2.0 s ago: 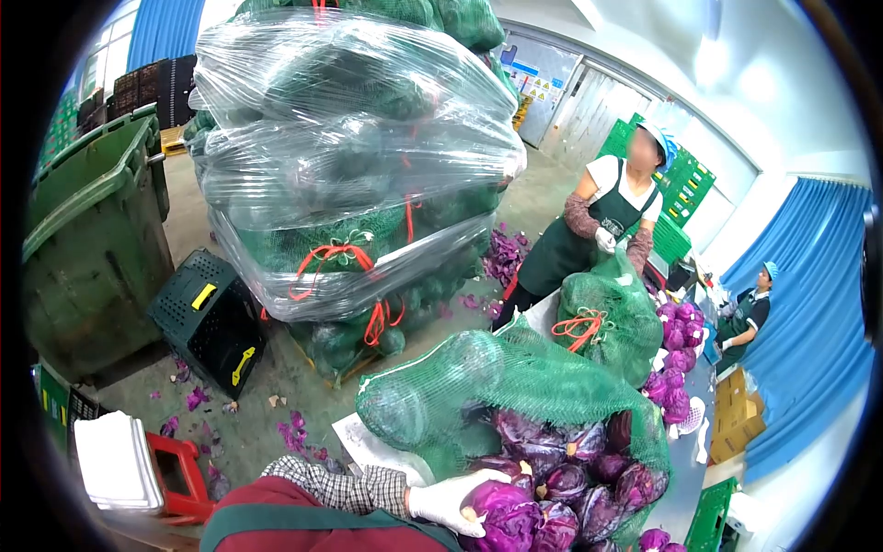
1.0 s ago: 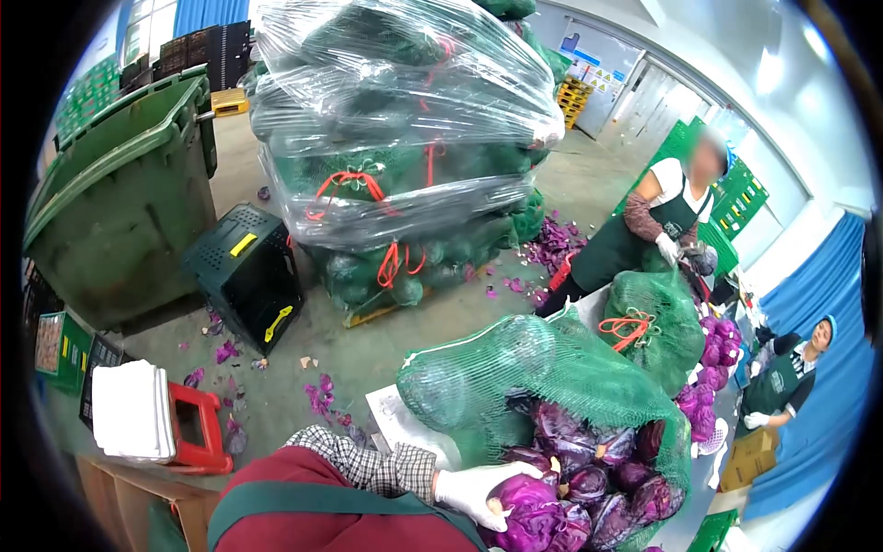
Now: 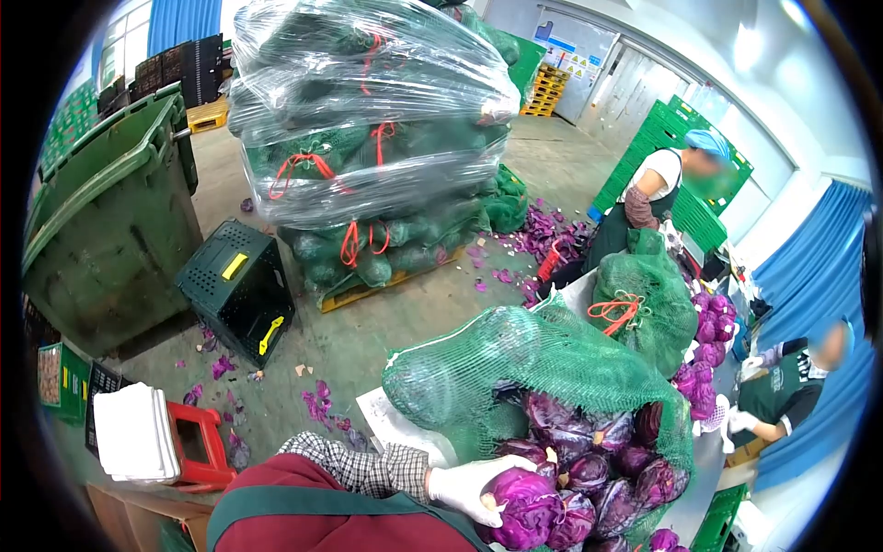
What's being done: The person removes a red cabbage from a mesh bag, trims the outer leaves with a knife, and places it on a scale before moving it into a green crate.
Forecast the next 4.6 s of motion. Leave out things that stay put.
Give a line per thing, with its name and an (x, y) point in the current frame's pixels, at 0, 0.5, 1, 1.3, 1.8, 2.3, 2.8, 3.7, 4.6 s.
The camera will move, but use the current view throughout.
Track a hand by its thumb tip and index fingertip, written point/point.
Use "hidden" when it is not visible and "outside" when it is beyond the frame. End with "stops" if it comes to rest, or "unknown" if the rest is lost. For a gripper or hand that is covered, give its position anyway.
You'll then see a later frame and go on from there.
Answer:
trimmed bright purple cabbage: (521, 506) (517, 508) (510, 507) (497, 505) (494, 501) (491, 499) (494, 500) (485, 497) (475, 497)
left hand: (499, 525)/(538, 468) (492, 527)/(533, 469) (486, 526)/(527, 467) (472, 525)/(517, 464) (467, 520)/(513, 460) (466, 518)/(513, 457) (466, 516)/(513, 456) (460, 512)/(508, 455) (442, 515)/(497, 454)
right hand: (559, 537)/(559, 539) (559, 539)/(558, 539) (561, 541)/(559, 541) (561, 542)/(559, 542) (566, 543)/(562, 542) (568, 541)/(563, 539) (568, 543)/(563, 541) (564, 549)/(558, 545) outside

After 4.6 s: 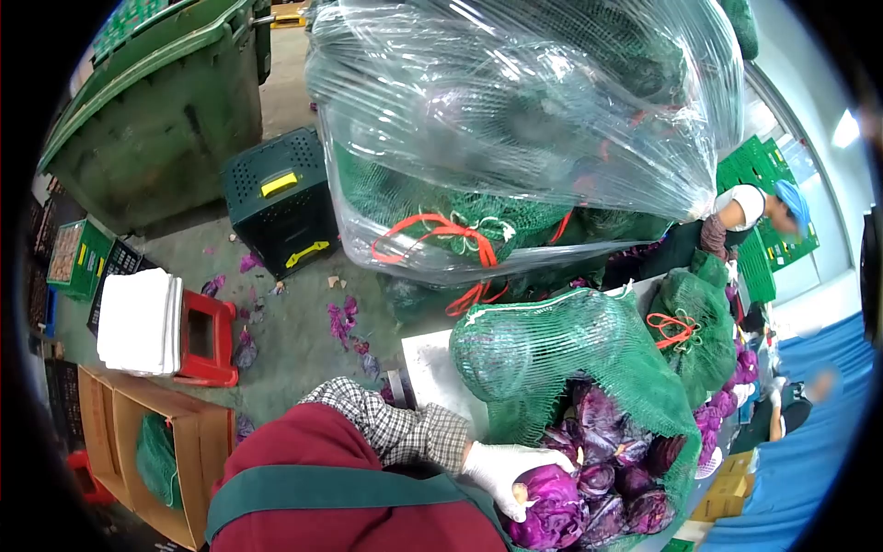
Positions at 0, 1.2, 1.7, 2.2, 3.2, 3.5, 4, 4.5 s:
trimmed bright purple cabbage: (546, 506) hidden hidden (532, 455) (630, 534) (641, 534) (655, 478) (674, 455)

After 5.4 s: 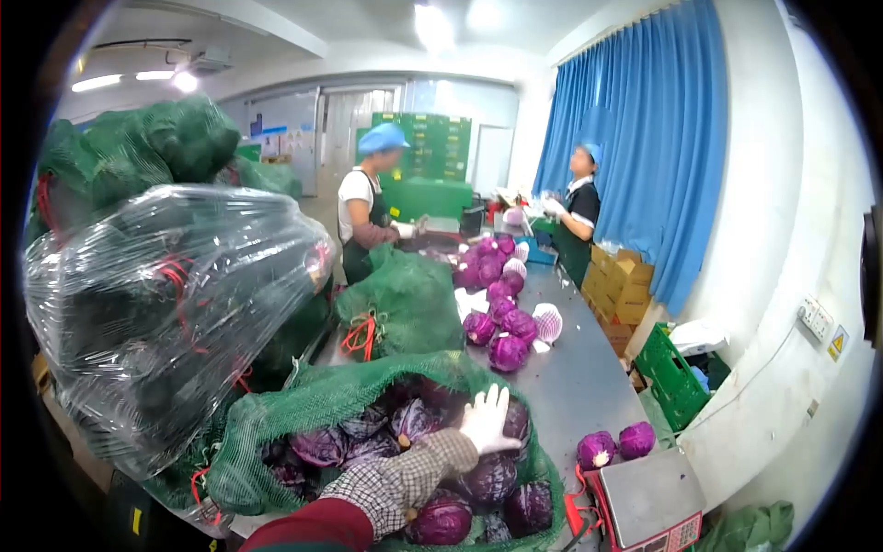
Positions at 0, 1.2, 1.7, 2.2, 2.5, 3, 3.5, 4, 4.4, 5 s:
red cabbage: (508, 426) (508, 426) (504, 418) (500, 409) (493, 410) outside outside outside outside outside

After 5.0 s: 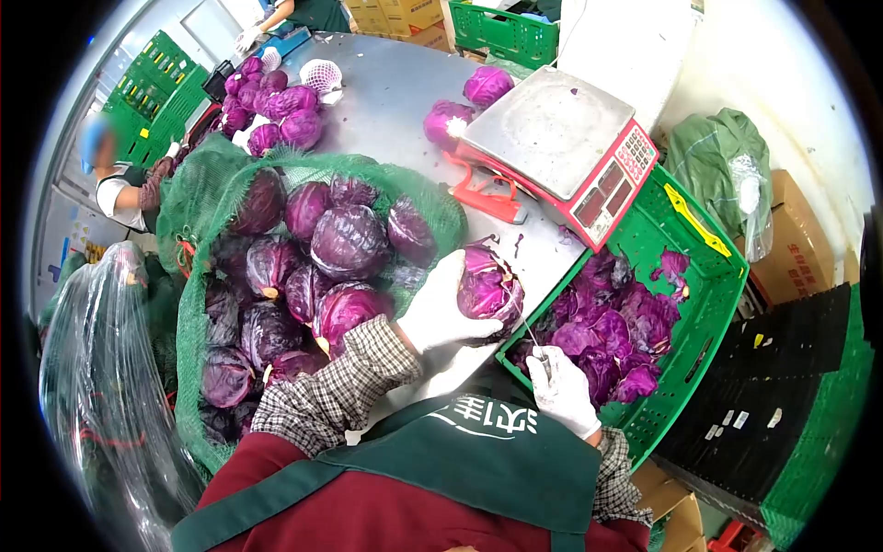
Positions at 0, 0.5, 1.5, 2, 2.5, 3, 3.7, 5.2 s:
red cabbage: (488, 291) (496, 278) (491, 310) (480, 304) (497, 302) (511, 292) (500, 290) (482, 319)
knife with wooden handle: (533, 341) (535, 312) (586, 313) (591, 312) (532, 294) (533, 262) (526, 281) (522, 288)
left hand: (498, 329)/(477, 252) (499, 309)/(477, 243) (485, 360)/(476, 277) (485, 361)/(479, 312) (498, 333)/(489, 260) (512, 322)/(489, 260) (512, 318)/(485, 258) (473, 349)/(472, 265)
right hand: (529, 363)/(534, 356) (534, 322)/(540, 314) (563, 333)/(558, 326) (565, 346)/(577, 323) (521, 329)/(533, 298) (539, 297)/(538, 278) (532, 315)/(533, 284) (505, 312)/(521, 283)

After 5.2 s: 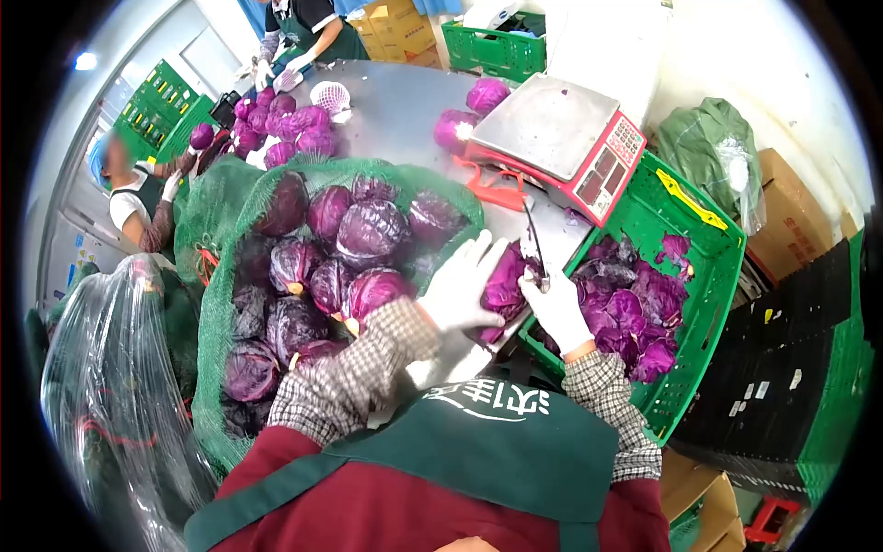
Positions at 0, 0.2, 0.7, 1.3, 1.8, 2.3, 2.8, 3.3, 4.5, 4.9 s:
red cabbage: (505, 286) (489, 274) (507, 273) (502, 299) (502, 288) (516, 275) (497, 275) (529, 275) (531, 276) (530, 283)
knife with wooden handle: (538, 258) (588, 266) (535, 252) (540, 274) (619, 284) (541, 273) (655, 324) (542, 287) hidden (562, 276)
left hand: (499, 316)/(492, 237) (494, 302)/(478, 236) (507, 303)/(499, 234) (510, 299)/(478, 262) (489, 271)/(476, 269) (523, 295)/(501, 258) (501, 294)/(474, 246) (537, 312)/(514, 243) (539, 313)/(512, 245) (537, 320)/(506, 253)
right hand: (525, 281)/(536, 255) (581, 283)/(589, 268) (528, 275)/(533, 260) (521, 302)/(527, 281) (607, 297)/(618, 285) (541, 303)/(554, 275) (645, 319)/(645, 306) (545, 309)/(550, 277) (557, 290)/(559, 265) (552, 274)/(557, 263)

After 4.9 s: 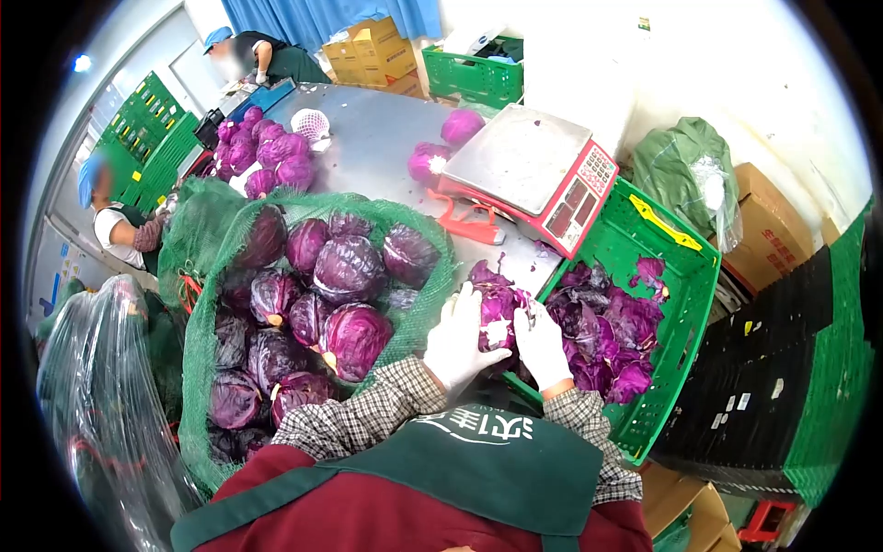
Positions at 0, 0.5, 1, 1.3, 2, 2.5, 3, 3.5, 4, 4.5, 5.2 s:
red cabbage: (498, 319) (465, 332) (477, 330) (474, 332) (480, 337) (488, 337) (486, 326) (495, 317) (493, 332) (494, 321) (467, 338)
knife with wooden handle: (530, 310) (522, 339) (512, 328) (509, 330) (601, 306) (524, 324) (555, 312) (496, 320) (495, 321) (494, 321) (580, 357)
left hand: (506, 353)/(474, 290) (476, 353)/(436, 301) (477, 351)/(475, 306) (476, 356)/(478, 301) (478, 371)/(481, 312) (492, 372)/(478, 299) (488, 362)/(462, 282) (506, 355)/(476, 281) (497, 365)/(478, 295) (499, 357)/(466, 284) (477, 374)/(446, 310)
right hand: (520, 310)/(525, 298) (511, 341)/(515, 331) (488, 347)/(508, 302) (487, 344)/(500, 312) (571, 323)/(585, 306) (515, 321)/(520, 317) (554, 339)/(562, 313) (502, 345)/(512, 306) (587, 308)/(575, 305) (500, 356)/(521, 319) (592, 327)/(577, 330)

